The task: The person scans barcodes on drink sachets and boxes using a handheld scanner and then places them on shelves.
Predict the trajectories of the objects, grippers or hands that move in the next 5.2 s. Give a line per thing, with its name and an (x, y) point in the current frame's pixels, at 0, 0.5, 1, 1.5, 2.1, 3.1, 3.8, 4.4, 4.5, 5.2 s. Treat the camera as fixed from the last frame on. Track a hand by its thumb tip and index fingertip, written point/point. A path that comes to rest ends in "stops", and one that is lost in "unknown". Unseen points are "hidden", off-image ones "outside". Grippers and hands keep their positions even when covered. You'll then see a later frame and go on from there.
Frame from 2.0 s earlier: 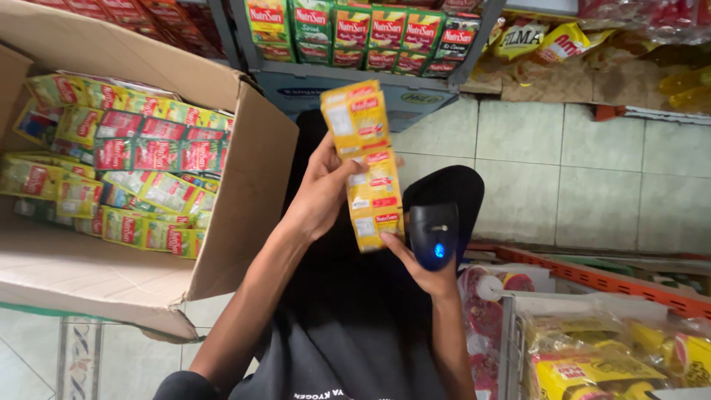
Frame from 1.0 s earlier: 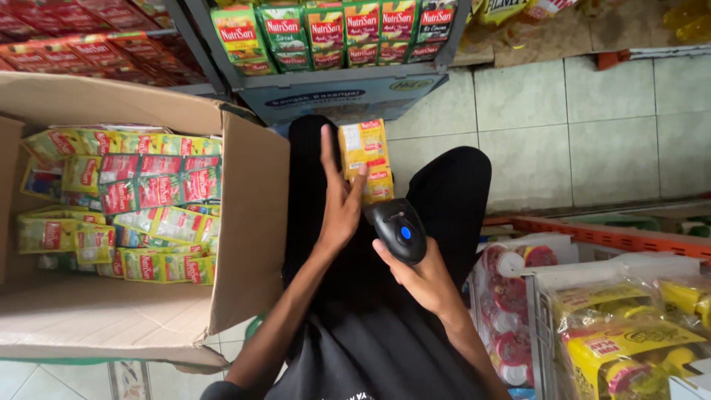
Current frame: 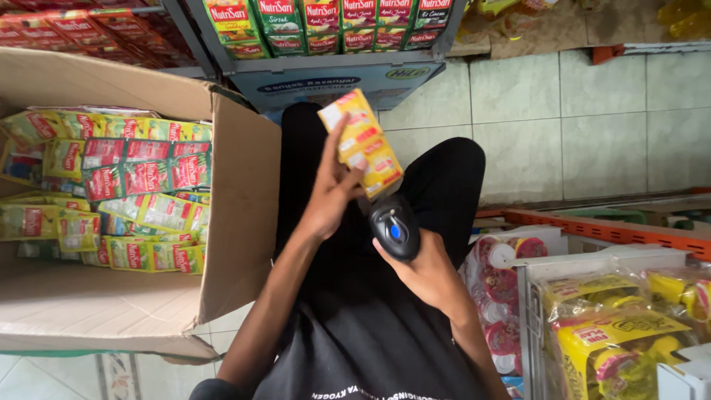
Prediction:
black handheld barcode scanner: (394, 228) (393, 236) (435, 204) (461, 184) (400, 233) (400, 232) (395, 230) (389, 232) (388, 233) (412, 244)
yellow NutriSari sachet strip: (362, 142) (347, 138) (375, 163) (399, 171) (368, 164) (360, 156) (365, 160) (366, 154) (367, 153) (360, 152)
left hand: (365, 166)/(346, 119) (355, 161)/(328, 109) (370, 178)/(381, 140) (406, 211)/(406, 186) (379, 179)/(384, 169) (366, 168)/(373, 159) (369, 171)/(381, 170) (351, 162)/(380, 162) (354, 163)/(382, 163) (335, 151)/(364, 143)
right hand: (379, 243)/(391, 248) (375, 252)/(391, 253) (399, 217)/(417, 213) (412, 188)/(419, 192) (377, 251)/(390, 265) (378, 251)/(396, 266) (374, 249)/(392, 265) (373, 251)/(385, 255) (372, 250)/(384, 253) (395, 263)/(407, 263)

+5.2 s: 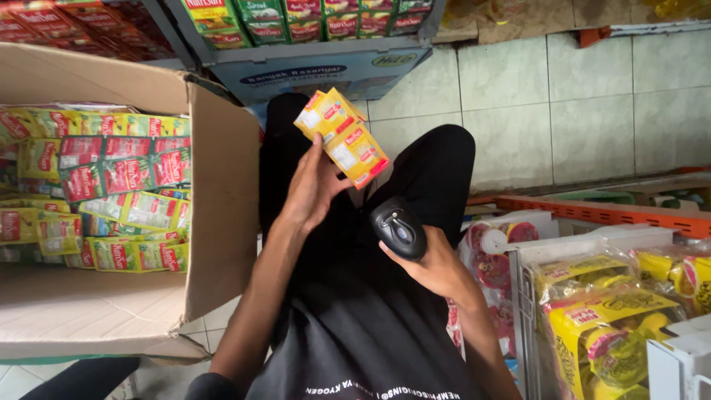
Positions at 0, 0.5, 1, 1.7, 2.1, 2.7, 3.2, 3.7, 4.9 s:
black handheld barcode scanner: (398, 228) (432, 209) (441, 203) (407, 205) (384, 220) (404, 232) (498, 207) (644, 343) (454, 189)
yellow NutriSari sachet strip: (342, 137) (359, 151) (373, 160) (356, 156) (359, 154) (350, 146) (374, 173) (444, 282) (386, 163)
left hand: (316, 136)/(346, 128) (350, 161)/(359, 142) (371, 170)/(384, 154) (344, 154)/(363, 152) (342, 150)/(361, 146) (327, 139)/(349, 131) (327, 144)/(332, 123) (340, 132)/(357, 125) (376, 179)/(380, 139)
right hand: (382, 247)/(394, 246) (400, 216)/(426, 201) (399, 211)/(415, 210) (386, 221)/(397, 217) (368, 240)/(383, 242) (388, 250)/(404, 248) (445, 222)/(467, 223) (496, 235)/(514, 236) (402, 185)/(412, 178)

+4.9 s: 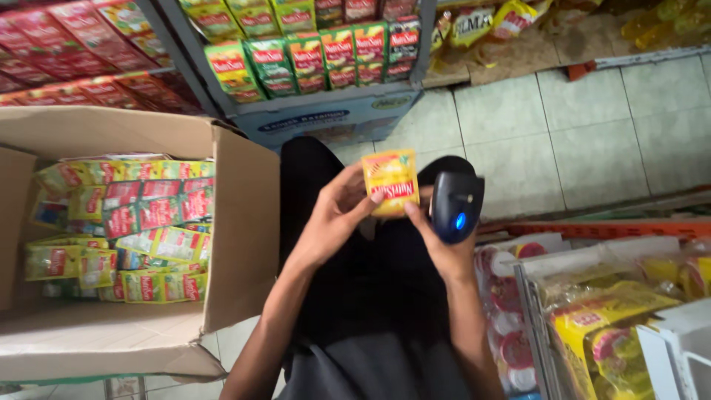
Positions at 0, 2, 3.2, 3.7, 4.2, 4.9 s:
black handheld barcode scanner: (455, 206) outside outside outside outside outside
yellow NutriSari sachet strip: (391, 183) (365, 40) (372, 43) (332, 158) outside outside
right hand: (407, 204)/(416, 198) outside (415, 35)/outside (368, 67)/(349, 9) outside outside

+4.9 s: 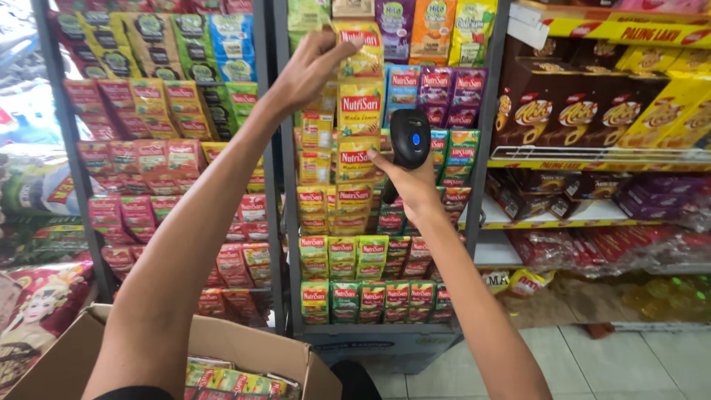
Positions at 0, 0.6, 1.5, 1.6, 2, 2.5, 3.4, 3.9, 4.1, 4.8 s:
black handheld barcode scanner: (409, 139) (382, 189) (386, 117) (384, 114) (372, 149) (361, 188) (368, 215) (392, 233) (383, 247) (400, 307)
yellow NutriSari sachet strip: (358, 133) (347, 175) (330, 203) (325, 201) (335, 189) (329, 165) (341, 194) (341, 205) (347, 207) (336, 188)
left hand: (354, 45)/(337, 65) (348, 114)/(344, 117) (332, 129)/(340, 137) (327, 130)/(337, 138) (337, 147)/(338, 144) (334, 111)/(336, 113) (342, 178)/(332, 182) (339, 200)/(326, 176) (356, 216)/(347, 176) (269, 300)/(275, 279)
right hand: (372, 156)/(389, 139) (353, 204)/(370, 187) (350, 138)/(355, 120) (356, 128)/(361, 115) (351, 162)/(355, 152) (335, 205)/(344, 195) (350, 233)/(357, 226) (377, 243)/(385, 236) (381, 259)/(387, 234) (377, 318)/(377, 316)

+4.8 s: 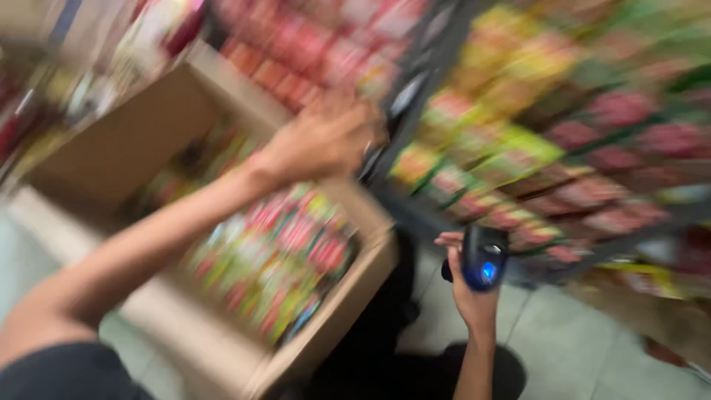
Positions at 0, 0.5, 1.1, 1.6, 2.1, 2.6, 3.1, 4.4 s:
black handheld barcode scanner: (483, 258) (400, 329) (386, 310) (394, 336) (439, 291) outside outside (505, 398)
red and green NutriSari sachet strip: (298, 230) (295, 213) (306, 251) (336, 305) (434, 320) outside (504, 398) (454, 352)
left hand: (357, 156)/(377, 138) (281, 241)/(306, 195) (281, 277)/(292, 240) (327, 340)/(344, 274) outside (354, 351)/(381, 319) outside (459, 339)/(452, 319)
right hand: (450, 249)/(450, 245) (364, 316)/(390, 286) (353, 304)/(371, 278) (340, 339)/(374, 290) (468, 348)/(452, 324) outside outside (474, 393)/(489, 383)

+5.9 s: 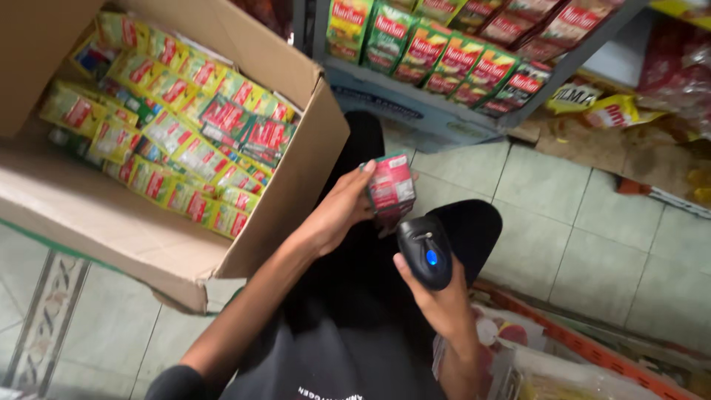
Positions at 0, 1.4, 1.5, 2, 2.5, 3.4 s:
black handheld barcode scanner: (425, 251) (423, 247) (423, 244) (444, 254) (469, 218) (436, 241)
red and green NutriSari sachet strip: (391, 189) (399, 200) (398, 200) (395, 190) (414, 198) (412, 193)
left hand: (370, 162)/(397, 170) (381, 181)/(406, 191) (382, 183)/(407, 193) (377, 150)/(417, 157) (399, 191)/(415, 193) (396, 189)/(413, 184)
right hand: (398, 258)/(410, 246) (396, 253)/(409, 238) (400, 248)/(417, 231) (396, 246)/(416, 235) (431, 210)/(442, 215) (405, 242)/(411, 258)

